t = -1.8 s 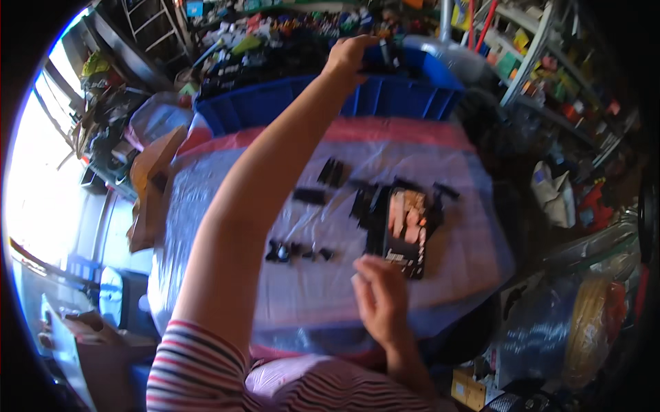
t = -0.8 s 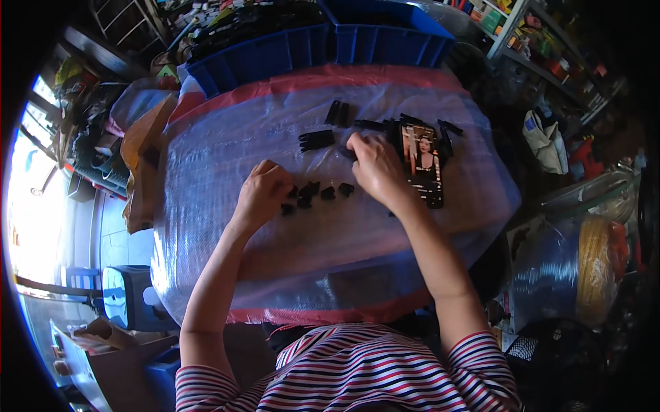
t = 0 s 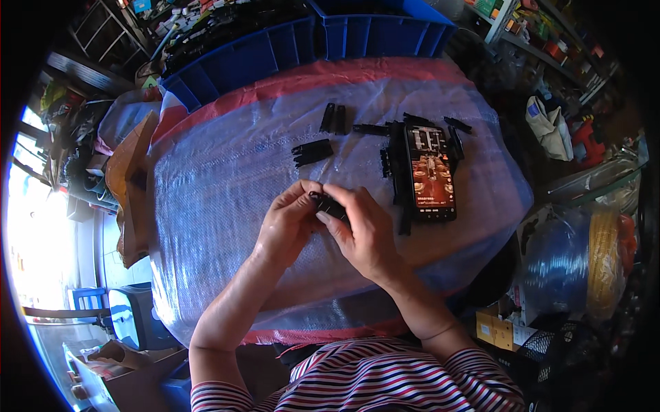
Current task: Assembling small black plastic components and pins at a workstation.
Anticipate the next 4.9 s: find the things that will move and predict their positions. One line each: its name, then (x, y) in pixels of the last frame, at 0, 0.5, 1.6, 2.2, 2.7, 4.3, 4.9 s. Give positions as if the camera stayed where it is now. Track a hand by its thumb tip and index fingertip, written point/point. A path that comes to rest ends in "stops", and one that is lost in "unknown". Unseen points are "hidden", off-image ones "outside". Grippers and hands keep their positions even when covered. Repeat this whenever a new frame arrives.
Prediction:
long black plastic clip: (331, 207) (340, 210) (264, 179) (308, 210) (279, 189) (261, 187) (323, 198)
long black plastic clip: hidden hidden hidden (360, 160) (338, 208) (277, 178) (327, 190)
long black plastic clip: (370, 129) (370, 129) (370, 129) (370, 129) (370, 129) (370, 129) (369, 193)
left hand: (308, 190)/(318, 191) (316, 187)/(325, 194) (267, 164)/(281, 167) (311, 218)/(305, 203) (310, 187)/(307, 190) (275, 179)/(293, 175) (321, 201)/(313, 188)
right hand: (327, 213)/(331, 186) (352, 218)/(350, 215) (368, 165)/(376, 154) (372, 169)/(368, 152) (325, 217)/(331, 195) (310, 181)/(319, 174) (356, 196)/(363, 187)

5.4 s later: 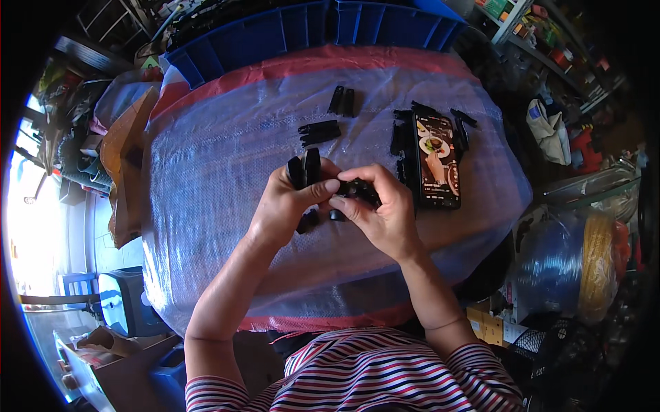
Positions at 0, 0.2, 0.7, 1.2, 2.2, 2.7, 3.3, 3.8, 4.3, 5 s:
long black plastic clip: (296, 173) (285, 171) (284, 170) (269, 162) (326, 223) (272, 159) (283, 164) (276, 165) (282, 186) (247, 96)
long black plastic clip: (312, 166) (300, 161) (298, 157) (270, 148) (332, 227) (276, 153) (289, 153) (281, 155) (289, 176) (264, 100)
long black plastic clip: (361, 192) (349, 183) (348, 188) (300, 151) (334, 218) (292, 153) (304, 155) (296, 153) (297, 165) (283, 94)
long black plastic clip: (321, 136) (321, 136) (321, 136) (321, 136) (347, 162) (364, 181) (345, 188) (340, 189) (327, 190) (283, 125)
long black plastic clip: (319, 127) (319, 127) (319, 127) (319, 127) (319, 127) (319, 127) (319, 127) (319, 127) (319, 127) (319, 151)
left hand: (336, 186)/(330, 178) (320, 170)/(325, 170) (323, 169)/(324, 167) (294, 150)/(307, 147) (313, 218)/(334, 210) (312, 170)/(314, 164) (314, 170)/(319, 166) (319, 167)/(316, 166) (313, 171)/(310, 174) (283, 93)/(289, 95)
right hand: (335, 201)/(342, 178) (337, 198)/(343, 170) (356, 196)/(353, 190) (321, 153)/(329, 154) (319, 170)/(304, 163) (347, 195)/(357, 158) (337, 193)/(344, 178) (352, 195)/(350, 194) (336, 192)/(340, 194) (331, 161)/(325, 143)

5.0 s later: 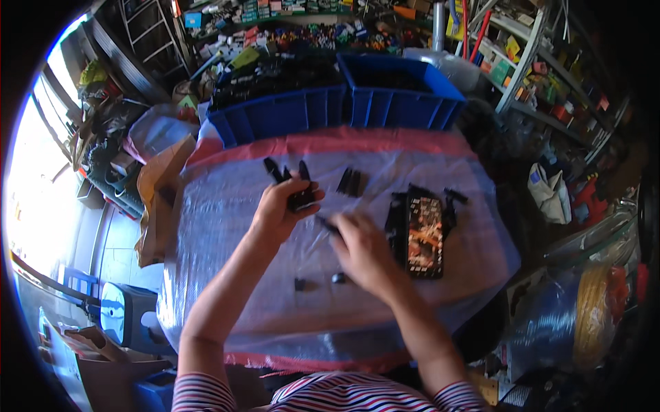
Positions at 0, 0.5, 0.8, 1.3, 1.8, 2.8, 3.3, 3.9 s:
long black plastic clip: (328, 227) (363, 294) (355, 289) (358, 301) (380, 285) (323, 270) (344, 284) (312, 259)
long black plastic clip: hidden hidden hidden hidden hidden hidden (463, 216) (440, 251)
small black plastic cap: (301, 284) (301, 284) (301, 284) (347, 299) (339, 273) (336, 279) hidden hidden
left hand: (304, 174)/(308, 175) (361, 134)/(364, 119) (290, 281)/(283, 272) (350, 298)/(350, 261) (330, 262)/(344, 262) (303, 256)/(322, 256) (345, 285)/(348, 271) (332, 260)/(338, 257)
right hand: (337, 236)/(333, 221) (380, 308)/(368, 284) (358, 300)/(353, 284) (342, 311)/(345, 286) (367, 290)/(367, 275) (398, 235)/(402, 229) (457, 214)/(465, 201) (447, 252)/(448, 245)

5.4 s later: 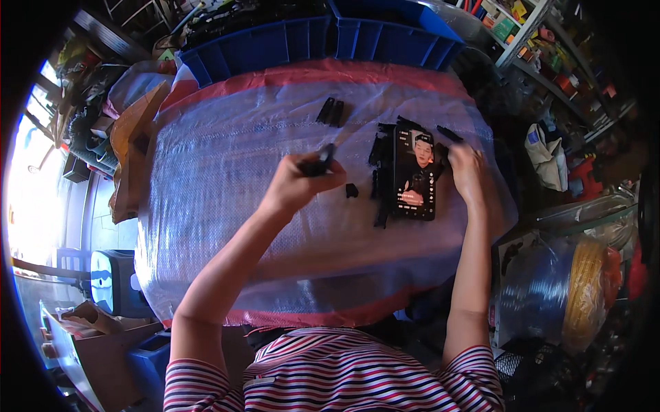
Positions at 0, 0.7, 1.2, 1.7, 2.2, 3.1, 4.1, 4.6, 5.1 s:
long black plastic clip: (311, 167) (297, 179) (296, 187) (269, 192) (296, 191) hidden hidden hidden hidden
long black plastic clip: (326, 156) (310, 170) (306, 176) (278, 175) (308, 179) hidden hidden hidden hidden
long black plastic clip: (444, 152) (355, 211) (349, 207) (322, 192) (317, 203) hidden hidden hidden hidden
small black plastic cap: (352, 191) (341, 194) (336, 199) (315, 189) hidden hidden hidden hidden hidden
left hand: (338, 177)/(331, 173) (337, 180)/(338, 183) (336, 188)/(334, 190) (308, 181)/(311, 178) (305, 184)/(329, 182) (308, 154)/(311, 144) (308, 163)/(311, 151) stops
right hand: (454, 155)/(453, 146) (365, 221)/(365, 212) (363, 218)/(361, 212) (327, 198)/(330, 194) (311, 217)/(324, 170) (439, 79)/(445, 73) (435, 116)/(435, 111) (463, 373)/(453, 387) (475, 384)/(445, 386)

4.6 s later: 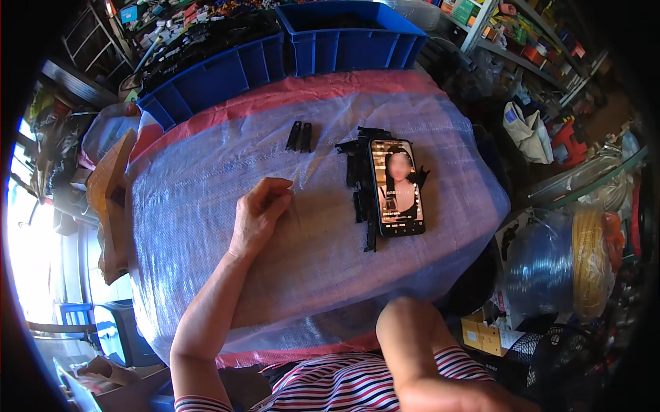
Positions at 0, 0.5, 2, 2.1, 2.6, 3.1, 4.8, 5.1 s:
right hand: (472, 398)/(465, 408) (483, 411)/(457, 409) outside (386, 341)/(389, 340) (373, 285)/(376, 279) (450, 241)/(449, 242) (461, 226)/(455, 221) (461, 226)/(456, 221)

